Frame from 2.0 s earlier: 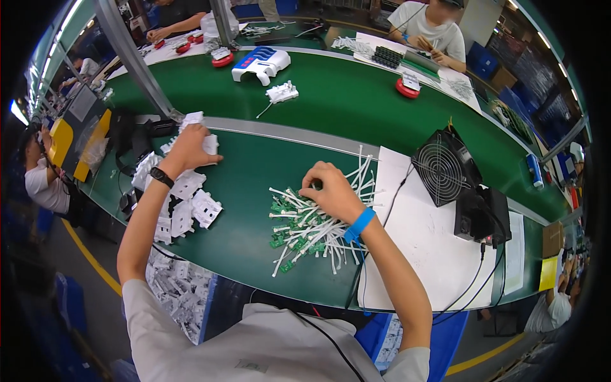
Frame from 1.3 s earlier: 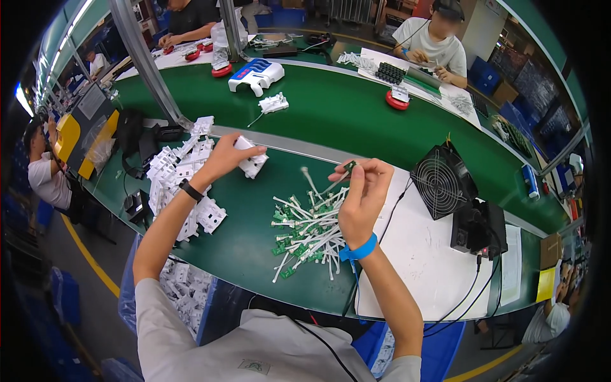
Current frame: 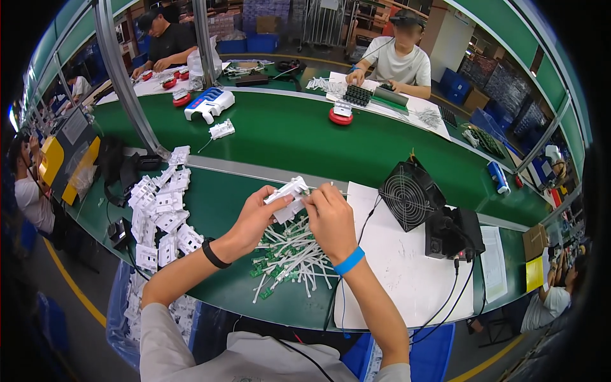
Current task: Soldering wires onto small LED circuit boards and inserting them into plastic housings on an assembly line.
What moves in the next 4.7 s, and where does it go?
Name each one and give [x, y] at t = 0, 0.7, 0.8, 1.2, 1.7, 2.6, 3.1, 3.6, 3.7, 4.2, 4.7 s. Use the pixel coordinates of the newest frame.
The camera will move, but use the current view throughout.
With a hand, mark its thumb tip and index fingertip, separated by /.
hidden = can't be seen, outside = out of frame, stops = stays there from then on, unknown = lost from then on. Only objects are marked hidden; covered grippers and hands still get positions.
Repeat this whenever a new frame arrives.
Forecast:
white plastic housing: [287, 199] [282, 205] [287, 201] [329, 192] [361, 235] [387, 240] stops
small green circuit board with white wire: [307, 192] [289, 194] [295, 191] [340, 188] [373, 233] [394, 241] stops
black soldering iron: [456, 232] [456, 232] [456, 232] [456, 232] [456, 232] [458, 241] [462, 248] [432, 252] [429, 250] [433, 250] [435, 250]
left hand: [289, 196]/[283, 197] [286, 197]/[287, 187] [291, 194]/[291, 184] [330, 188]/[328, 179] [369, 235]/[368, 217] [392, 249]/[395, 231] [376, 248]/[391, 234] stops
right hand: [306, 201]/[312, 203] [297, 217]/[304, 188] [307, 212]/[313, 189] [324, 221]/[325, 206] [444, 235]/[440, 245] [453, 231]/[454, 232] [467, 242]/[465, 245] [429, 245]/[430, 249] [426, 244]/[427, 247] [433, 241]/[430, 247] [435, 241]/[431, 246]

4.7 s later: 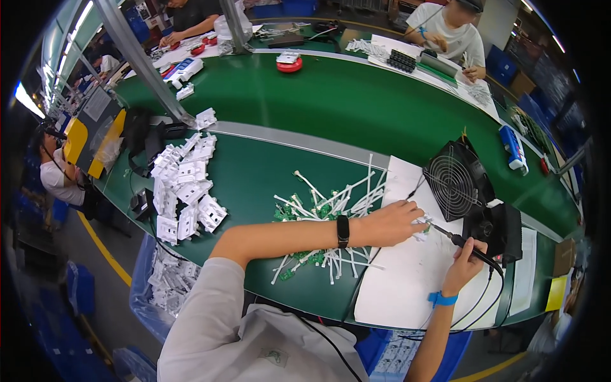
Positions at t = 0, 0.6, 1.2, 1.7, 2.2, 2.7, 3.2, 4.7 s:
white plastic housing: [418, 225] [440, 224] [449, 223] [451, 224] [450, 226] [443, 218] [439, 212] [435, 207]
small green circuit board with white wire: [426, 226] [422, 227] [422, 227] [421, 226] [425, 220] stops
black soldering iron: [470, 248] [470, 250] [466, 254] [467, 255] [471, 253] [459, 243] [451, 244] [464, 252]
right hand: [471, 238]/[467, 243] [472, 241]/[467, 249] [459, 242]/[459, 251] [459, 243]/[458, 251] [463, 244]/[465, 246] [448, 240]/[453, 237] [439, 240]/[444, 238] [464, 248]/[462, 253]

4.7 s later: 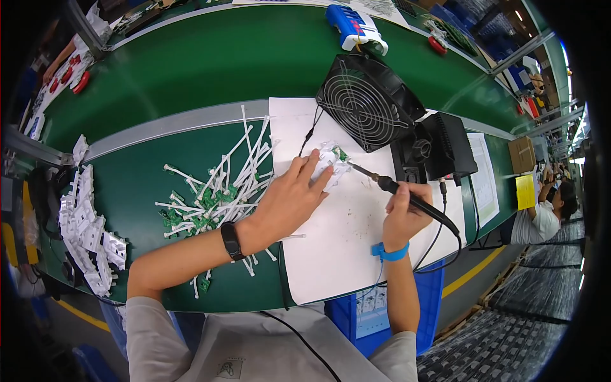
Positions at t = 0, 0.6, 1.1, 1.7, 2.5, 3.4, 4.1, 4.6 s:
white plastic housing: [330, 162] [325, 169] [283, 257] [121, 127] [41, 123] stops
black soldering iron: [403, 193] [447, 168] [443, 153] [434, 143] [439, 148] stops
white plastic housing: [80, 149] [80, 149] [80, 149] [80, 149] hidden [136, 125] [213, 135] [215, 137]
small green circuit board with white wire: hidden hidden hidden hidden hidden [200, 116] [246, 143] [248, 142]
left hand: [321, 194]/[327, 168] [324, 193]/[327, 167] [325, 193]/[331, 162] [231, 94]/[222, 71] [96, 136]/[84, 127] [143, 90]/[149, 101] [226, 117]/[211, 106] [226, 120]/[212, 111]
right hand: [403, 182]/[401, 187] [442, 154]/[439, 158] [428, 140]/[429, 141] [426, 142]/[436, 136] [185, 188]/[189, 173] [180, 128]/[187, 121] [242, 150]/[235, 155] [243, 148]/[230, 155]

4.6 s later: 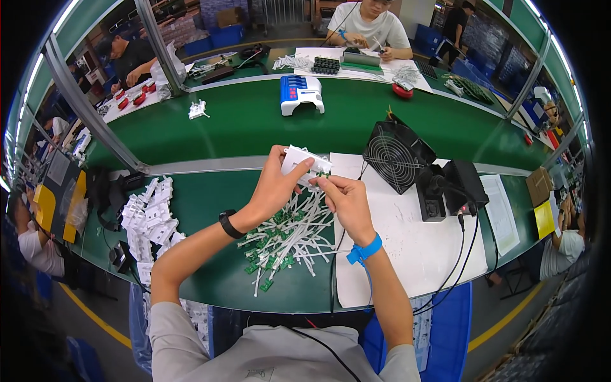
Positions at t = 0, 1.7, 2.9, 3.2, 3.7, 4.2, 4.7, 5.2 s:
white plastic housing: [305, 165] [311, 167] [318, 169] [316, 169] [316, 169] stops
right hand: [319, 178]/[308, 183] [324, 181]/[315, 178] [332, 182]/[326, 184] [331, 183]/[325, 185] [334, 181]/[328, 182] [329, 186]/[330, 186] stops

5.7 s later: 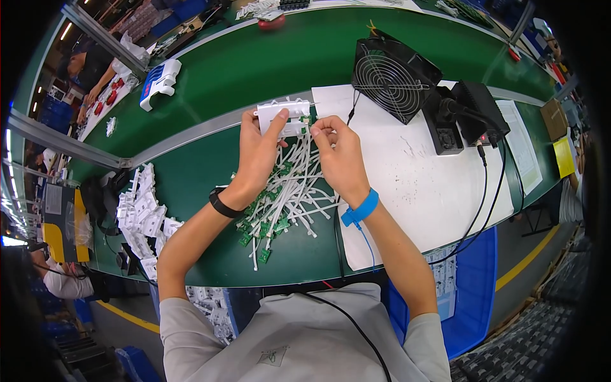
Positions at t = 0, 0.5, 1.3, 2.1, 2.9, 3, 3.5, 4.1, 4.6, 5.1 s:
black soldering iron: [471, 114] [471, 114] [471, 114] [471, 114] [473, 115] [470, 109] [498, 125] [454, 156] [446, 160] [444, 158]
white plastic housing: [284, 117] [285, 122] [302, 111] [368, 142] [386, 143] [385, 142] [387, 145] [375, 152] stops
small green circuit board with white wire: [305, 121] [306, 122] [318, 109] [379, 134] [395, 143] [395, 142] [395, 144] [384, 152] stops
left hand: [284, 108]/[271, 109] [283, 110]/[275, 111] [311, 112]/[300, 105] [378, 138]/[371, 134] [391, 146]/[387, 127] [392, 146]/[388, 127] [388, 149]/[386, 120] [368, 166]/[382, 144] [366, 168]/[381, 148] [366, 168]/[381, 150]
right hand: [314, 129]/[314, 131] [316, 125]/[316, 122] [342, 113]/[341, 110] [452, 125]/[453, 137] [461, 104]/[462, 105] [458, 99]/[459, 100] [494, 111]/[493, 113] [447, 148]/[449, 150] [437, 154]/[439, 156] [433, 153]/[436, 156]

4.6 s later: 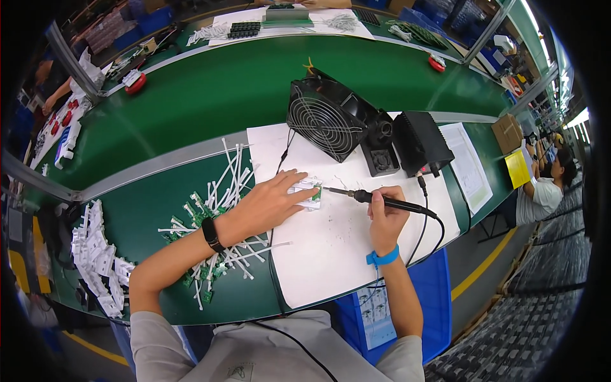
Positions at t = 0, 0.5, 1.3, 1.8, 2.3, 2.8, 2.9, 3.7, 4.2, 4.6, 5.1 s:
black soldering iron: [380, 200] [377, 198] [383, 203] [378, 210] [375, 209] [396, 203] [398, 200] [370, 203] [367, 203] [379, 206] [378, 207]
white plastic housing: [306, 193] [307, 194] [306, 193] [304, 193] [304, 193] [311, 193] [313, 192] [325, 188] stops
small green circuit board with white wire: [316, 193] [316, 194] [316, 194] [315, 194] [314, 194] [321, 186] [323, 183] [334, 175] stops
left hand: [300, 209]/[314, 189] [299, 209]/[314, 191] [298, 209]/[314, 191] [294, 208]/[314, 193] [296, 208]/[314, 192] [305, 216]/[319, 186] [306, 215]/[322, 185] [324, 215]/[316, 195] stops
right hand: [372, 192]/[375, 193] [368, 191]/[371, 193] [373, 195]/[375, 197] [364, 203]/[370, 205] [363, 202]/[368, 205] [385, 193]/[389, 195] [389, 190]/[393, 191] [362, 198]/[370, 200] [361, 195]/[368, 199] [377, 198]/[383, 206] [378, 197]/[384, 207]

